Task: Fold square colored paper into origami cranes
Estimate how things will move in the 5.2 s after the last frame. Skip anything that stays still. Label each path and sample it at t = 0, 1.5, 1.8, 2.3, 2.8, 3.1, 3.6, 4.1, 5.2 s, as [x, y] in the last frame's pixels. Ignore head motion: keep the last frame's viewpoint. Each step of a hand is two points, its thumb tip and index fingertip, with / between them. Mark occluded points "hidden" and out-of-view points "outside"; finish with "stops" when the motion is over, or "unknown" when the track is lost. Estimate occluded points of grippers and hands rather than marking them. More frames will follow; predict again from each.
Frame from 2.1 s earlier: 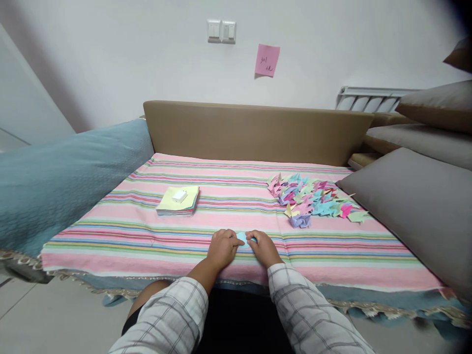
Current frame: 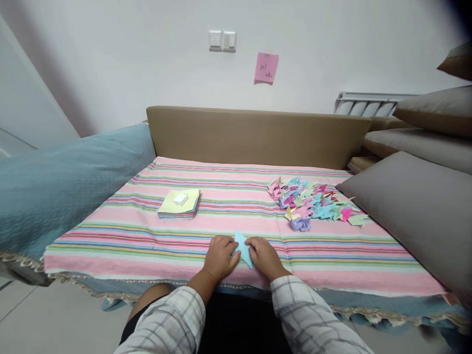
left hand: [238, 252]/[240, 245] [240, 253]/[239, 254] [238, 250]/[238, 254] [236, 250]/[237, 248] [231, 254]/[236, 256] [235, 253]/[235, 256] [233, 251]/[236, 248] [234, 252]/[243, 254] [233, 252]/[242, 252]
right hand: [253, 248]/[244, 245] [246, 251]/[246, 252] [246, 247]/[247, 252] [246, 248]/[247, 249] [247, 248]/[246, 248] [246, 248]/[244, 249] [243, 247]/[245, 249] [247, 246]/[244, 245] [243, 245]/[243, 248]

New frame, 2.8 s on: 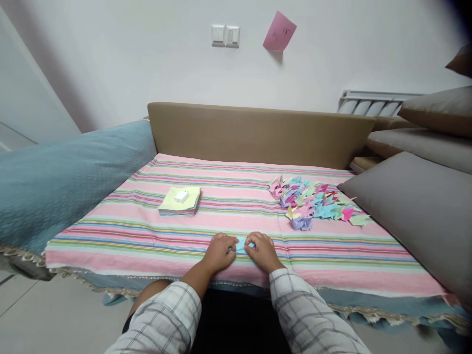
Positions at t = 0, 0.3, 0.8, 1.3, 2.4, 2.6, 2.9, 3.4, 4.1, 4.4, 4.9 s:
left hand: [231, 252]/[236, 253] [235, 250]/[235, 254] [233, 249]/[236, 246] [234, 250]/[243, 252] [233, 249]/[242, 250] [233, 250]/[242, 251] [234, 249]/[239, 248] [240, 246]/[240, 245] stops

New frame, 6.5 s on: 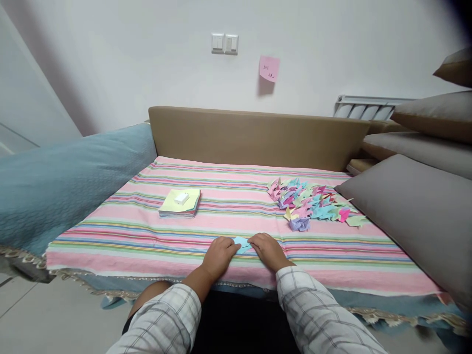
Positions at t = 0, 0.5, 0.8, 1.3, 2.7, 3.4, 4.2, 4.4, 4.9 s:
right hand: [252, 243]/[247, 243] [253, 242]/[250, 243] [254, 244]/[252, 245] [265, 242]/[256, 241] [250, 258]/[243, 250] [247, 253]/[244, 251] [246, 254]/[243, 247] [246, 253]/[243, 250] [247, 250]/[244, 247]

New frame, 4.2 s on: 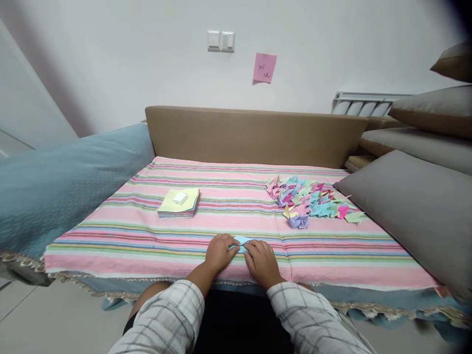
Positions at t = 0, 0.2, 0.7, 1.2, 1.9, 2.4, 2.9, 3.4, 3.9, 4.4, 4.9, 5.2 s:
left hand: [239, 246]/[240, 244] [237, 241]/[240, 242] [236, 246]/[240, 245] [235, 248]/[239, 246] [228, 250]/[233, 250] [231, 248]/[235, 242] [236, 242]/[235, 246] [237, 246]/[242, 245] [236, 247]/[243, 248] [236, 248]/[243, 249] [236, 249]/[243, 248] [232, 254]/[241, 250]
right hand: [246, 253]/[243, 246] [245, 252]/[243, 248] [246, 249]/[244, 246] [246, 245]/[242, 244] [250, 243]/[244, 243] [253, 242]/[248, 239] [255, 242]/[252, 242] [256, 242]/[252, 243] [262, 241]/[253, 240] [254, 251]/[247, 246] [249, 257]/[245, 245] [249, 257]/[245, 243]

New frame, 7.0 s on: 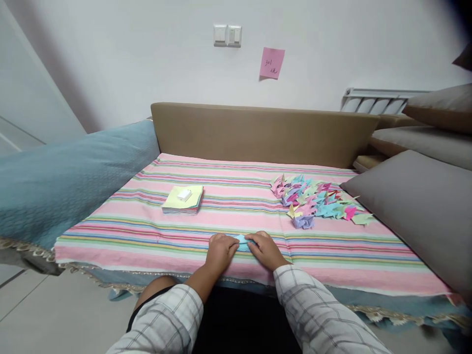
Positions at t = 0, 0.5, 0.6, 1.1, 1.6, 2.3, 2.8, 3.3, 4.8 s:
left hand: [237, 245]/[239, 244] [235, 246]/[241, 246] [239, 247]/[241, 246] [240, 245]/[238, 249] [240, 246]/[236, 244] [240, 246]/[241, 239] [240, 246]/[241, 242] [240, 246]/[240, 243] [240, 254]/[244, 250]
right hand: [250, 244]/[244, 238] [249, 249]/[247, 250] [247, 248]/[247, 249] [247, 245]/[247, 249] [245, 244]/[247, 244] [246, 242]/[242, 241] [248, 243]/[240, 240] [243, 244]/[241, 243] [261, 248]/[253, 246]

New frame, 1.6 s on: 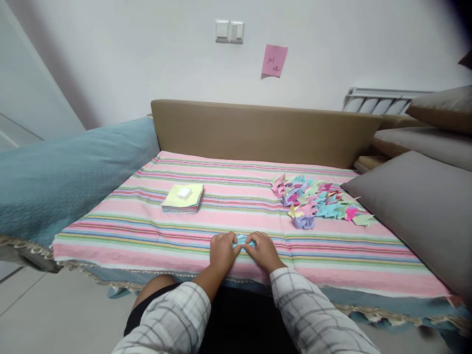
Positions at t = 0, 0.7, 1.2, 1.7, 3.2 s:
left hand: [240, 245]/[236, 244] [240, 245]/[241, 239] [240, 246]/[241, 241] [240, 245]/[241, 242] [241, 254]/[244, 249]
right hand: [245, 243]/[247, 244] [246, 241]/[242, 241] [249, 242]/[241, 240] [243, 243]/[241, 242] [261, 248]/[253, 245]

